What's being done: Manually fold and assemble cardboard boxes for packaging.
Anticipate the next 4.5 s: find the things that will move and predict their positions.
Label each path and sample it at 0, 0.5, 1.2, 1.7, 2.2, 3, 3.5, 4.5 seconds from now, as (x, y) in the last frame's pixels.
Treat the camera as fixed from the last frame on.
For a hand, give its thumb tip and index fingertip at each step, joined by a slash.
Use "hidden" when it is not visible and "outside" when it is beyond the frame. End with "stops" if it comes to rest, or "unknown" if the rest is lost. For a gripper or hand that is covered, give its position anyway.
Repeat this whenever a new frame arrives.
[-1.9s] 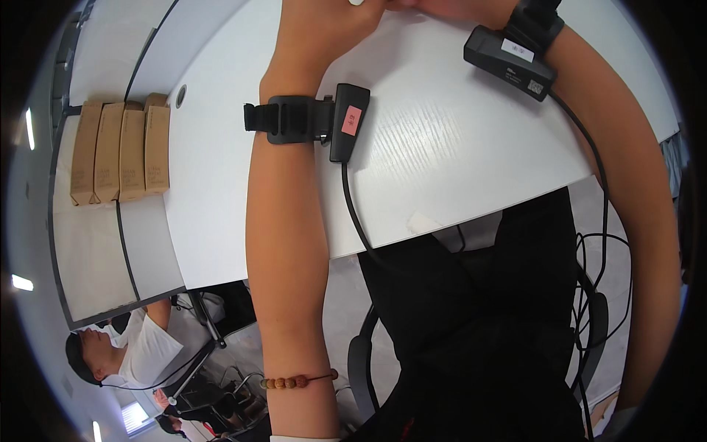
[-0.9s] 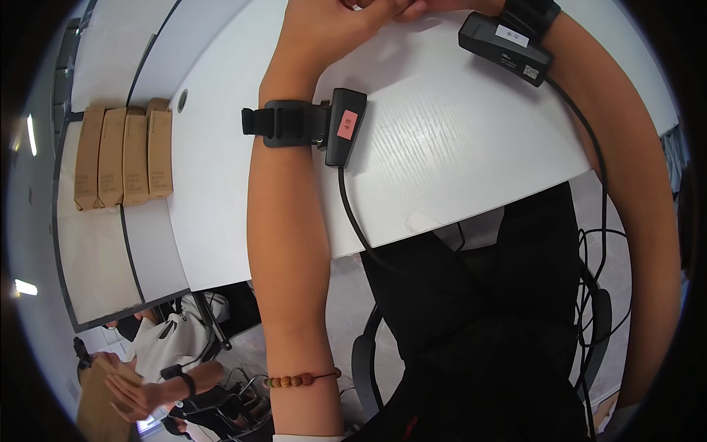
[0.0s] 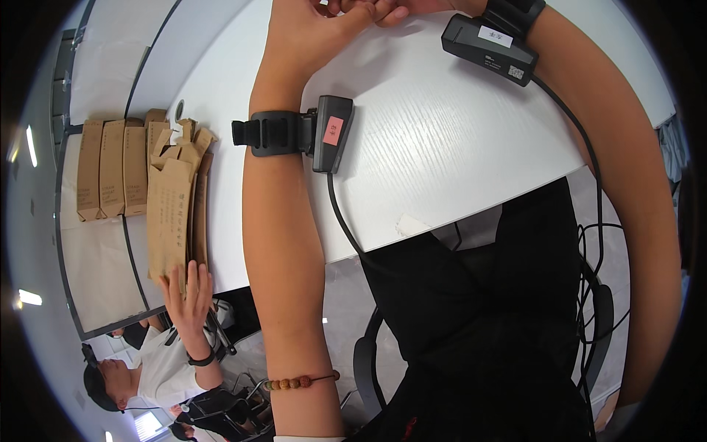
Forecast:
stack of flattened brown cartons: (179, 210) (179, 210) (179, 210) (179, 210) (179, 210) (179, 210) (179, 210) (214, 232)
left hand: (365, 5)/outside (362, 6)/(357, 0) (363, 7)/(357, 1) (368, 5)/(361, 0) (367, 3)/outside (362, 4)/(354, 1) outside (183, 224)/(146, 212)
right hand: outside outside outside outside outside outside outside (268, 286)/(219, 270)

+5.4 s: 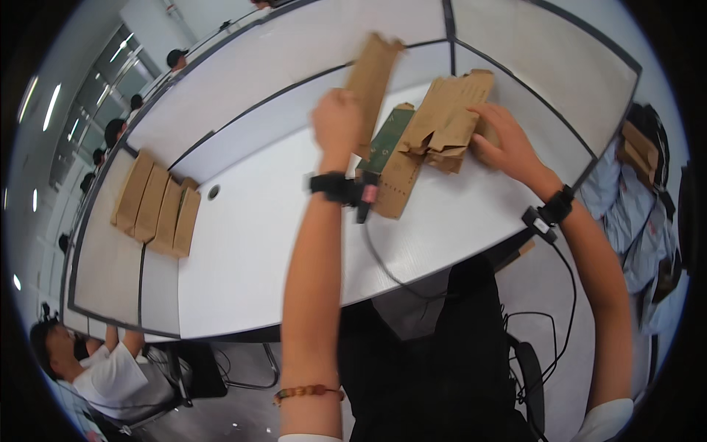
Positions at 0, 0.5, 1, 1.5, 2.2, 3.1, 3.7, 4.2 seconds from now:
brown carton with green panel: (371, 86) (299, 161) (311, 162) (322, 145) (299, 172) (303, 169) stops
stack of flattened brown cartons: (451, 119) (487, 159) stops
left hand: (347, 92)/(343, 98) (286, 187)/(290, 174) (305, 189)/(286, 168) (290, 193)/(292, 176) (283, 189)/(281, 197) (284, 197)/(284, 184) (295, 199)/(293, 185) (299, 204)/(295, 199)
right hand: (476, 139)/(468, 107) (302, 184)/(301, 178) (325, 167)/(331, 141) (331, 173)/(332, 165) (309, 201)/(308, 170) (317, 209)/(328, 193) (330, 182)/(316, 177) (320, 199)/(306, 149)

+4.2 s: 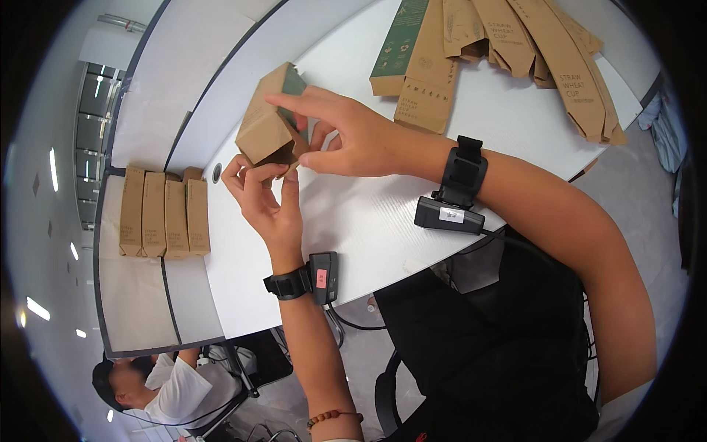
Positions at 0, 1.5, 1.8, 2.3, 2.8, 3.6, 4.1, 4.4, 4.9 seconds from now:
left hand: (290, 167)/(282, 163) (274, 167)/(251, 144) (265, 161)/(254, 152) (275, 165)/(274, 151) (275, 151)/(241, 155) (285, 151)/(270, 143) (274, 151)/(243, 161) (275, 150)/(245, 157) (278, 152)/(249, 157)
right hand: (311, 155)/(267, 94) (306, 129)/(281, 86) (303, 145)/(278, 101) (293, 161)/(270, 90) (291, 149)/(277, 98) (298, 119)/(286, 84) (294, 147)/(271, 101) (297, 149)/(272, 106) (300, 151)/(275, 110)

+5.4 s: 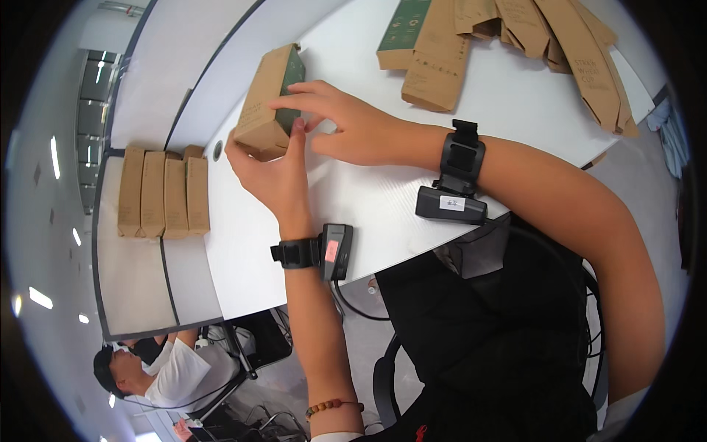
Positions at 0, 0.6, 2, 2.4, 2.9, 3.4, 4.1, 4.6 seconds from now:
brown carton with green panel: (271, 102) (108, 197) (109, 191) stops
brown carton with green panel: (426, 43) (426, 43) (301, 72) (227, 99) (286, 75) (297, 86) (286, 82) (291, 69)
left hand: (297, 118)/(243, 120) (105, 212)/(91, 229) (319, 155)/(299, 137) (239, 123)/(235, 112) (333, 112)/(258, 72) (281, 104)/(265, 88) (280, 116)/(261, 102) (287, 114)/(291, 102)
right hand: (321, 133)/(275, 102) (322, 136)/(302, 119) (279, 90)/(291, 87) (290, 141)/(280, 110) (291, 104)/(290, 55) (314, 97)/(312, 54) (320, 83)/(301, 76) (320, 97)/(290, 75)

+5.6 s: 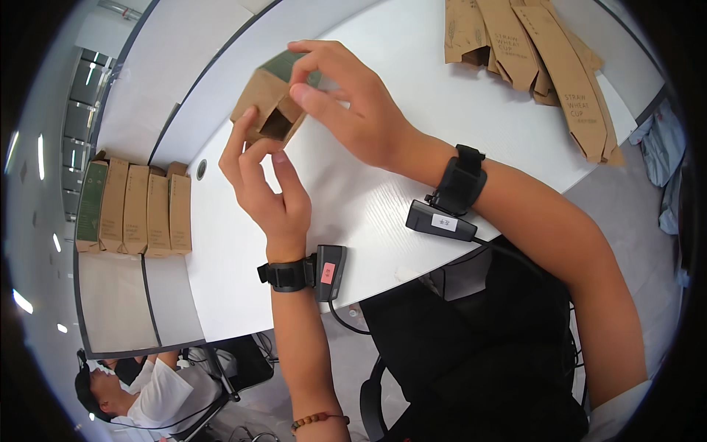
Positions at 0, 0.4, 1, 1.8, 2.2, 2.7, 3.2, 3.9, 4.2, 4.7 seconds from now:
brown carton with green panel: (276, 97) (268, 120) (285, 104) (281, 92) (283, 97) (287, 99) (291, 96) (295, 99) (294, 99) (296, 104)
left hand: (280, 146)/(277, 132) (251, 146)/(234, 126) (287, 139)/(280, 127) (281, 132)/(248, 127) (279, 135)/(246, 130) (281, 134)/(247, 132) (278, 143)/(244, 135) (285, 136)/(255, 118) (285, 135)/(257, 114) (296, 145)/(259, 107)
right hand: (291, 110)/(298, 84) (297, 119)/(277, 91) (306, 112)/(287, 91) (301, 132)/(288, 97) (299, 139)/(287, 104) (300, 144)/(289, 109) (296, 153)/(287, 118) (306, 133)/(276, 110) (313, 134)/(277, 108) (315, 123)/(279, 96)

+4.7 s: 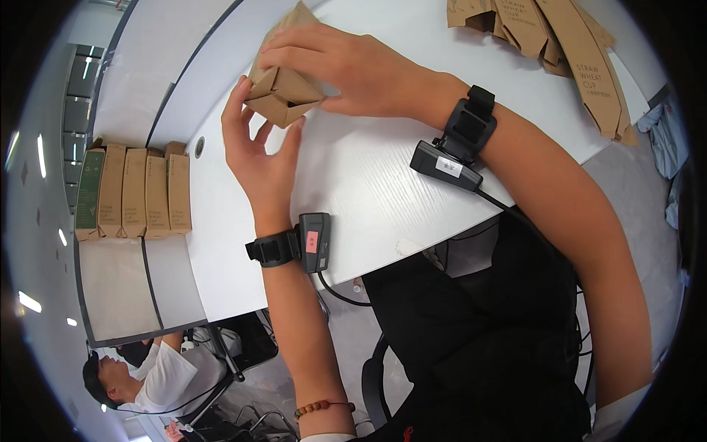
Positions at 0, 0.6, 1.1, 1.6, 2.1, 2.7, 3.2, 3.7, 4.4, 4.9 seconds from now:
brown carton with green panel: (285, 72) (287, 74) (272, 72) (84, 165) (81, 191) (64, 209) (64, 209) (64, 209) hidden hidden
stack of flattened brown cartons: (547, 41) (547, 41) (547, 41) (547, 41) (547, 41) (539, 12) (508, 2) outside stops
flattened brown carton: hidden hidden hidden hidden hidden hidden (364, 56) (262, 112) (308, 46) (303, 50)
left hand: (289, 115)/(248, 77) (316, 116)/(257, 79) (262, 106)/(229, 113) (84, 198)/(73, 213) (74, 209)/(57, 226) (303, 84)/(260, 50) (379, 78)/(335, 60) (255, 140)/(240, 123) (288, 66)/(290, 60) (275, 72)/(295, 56)
right hand: (308, 92)/(268, 65) (309, 94)/(264, 64) (328, 73)/(300, 32) (357, 57)/(347, 28) (364, 58)/(354, 28) (458, 7)/outside (405, 96)/(396, 50) (372, 55)/(374, 14) (331, 31)/(315, 45) (314, 44)/(319, 26)

